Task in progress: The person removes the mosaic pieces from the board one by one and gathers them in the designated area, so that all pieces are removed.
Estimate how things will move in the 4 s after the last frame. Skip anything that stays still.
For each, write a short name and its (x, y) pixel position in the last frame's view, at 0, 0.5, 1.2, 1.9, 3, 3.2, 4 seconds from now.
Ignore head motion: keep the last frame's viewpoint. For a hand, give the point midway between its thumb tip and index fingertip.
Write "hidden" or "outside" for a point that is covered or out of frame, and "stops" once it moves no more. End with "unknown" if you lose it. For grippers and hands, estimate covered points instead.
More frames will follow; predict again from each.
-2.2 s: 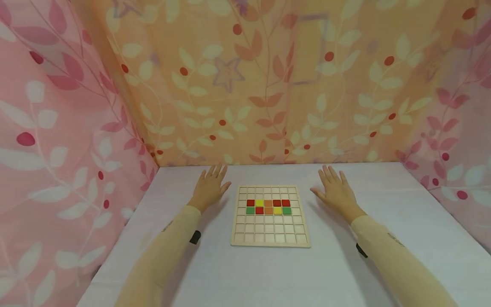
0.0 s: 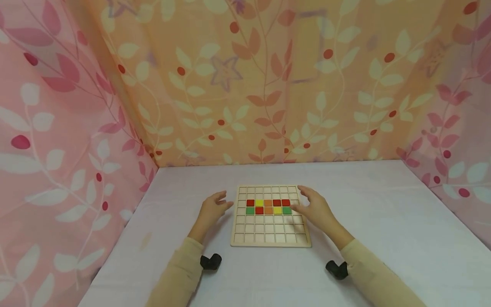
left hand: (228, 198) (230, 204) (235, 210) (234, 214) stops

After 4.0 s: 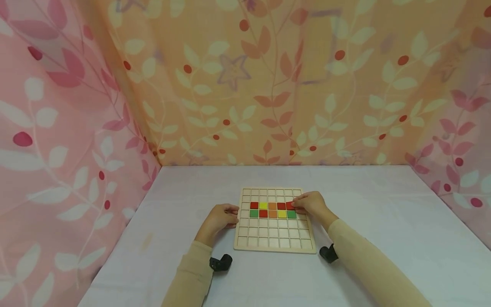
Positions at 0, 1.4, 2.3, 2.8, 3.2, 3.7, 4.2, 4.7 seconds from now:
red square mosaic tile: (290, 206) (319, 203) (323, 205) stops
right hand: (292, 203) (322, 202) (326, 204) (327, 204) (327, 205) (327, 207) (326, 200) (308, 197)

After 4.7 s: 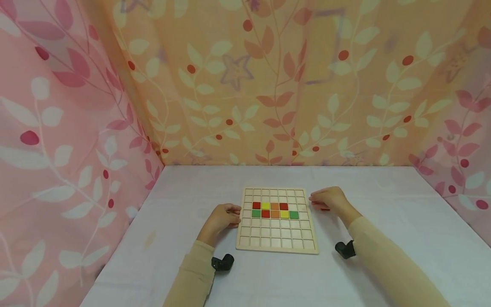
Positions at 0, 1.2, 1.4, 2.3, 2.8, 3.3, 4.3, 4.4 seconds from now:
right hand: (311, 197) (291, 202) (288, 204) (286, 206) (285, 205) (285, 203) stops

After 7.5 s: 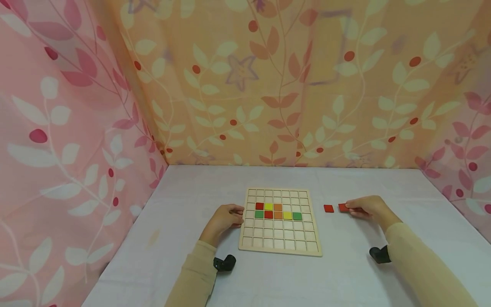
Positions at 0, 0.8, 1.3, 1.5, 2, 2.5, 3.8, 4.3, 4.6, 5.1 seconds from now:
right hand: (347, 206) (346, 207) (341, 202) (329, 200) (307, 199) (295, 200) (281, 205) stops

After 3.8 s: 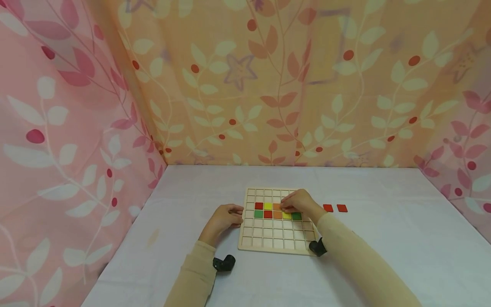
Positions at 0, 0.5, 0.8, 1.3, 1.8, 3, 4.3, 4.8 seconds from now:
orange square mosaic tile: (277, 206) (277, 207) (277, 207) (277, 206) (277, 206) (277, 205) (292, 200) (297, 200)
right hand: (280, 205) (280, 205) (279, 205) (278, 205) (279, 203) (277, 203) (292, 197) (300, 197)

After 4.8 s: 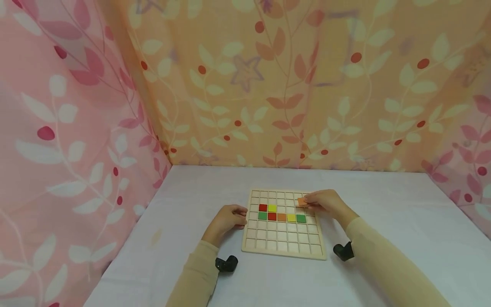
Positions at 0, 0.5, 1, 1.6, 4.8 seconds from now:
orange square mosaic tile: (302, 202) (311, 200) (320, 198) (334, 199) hidden
right hand: (304, 200) (313, 198) (322, 196) (336, 198) unknown

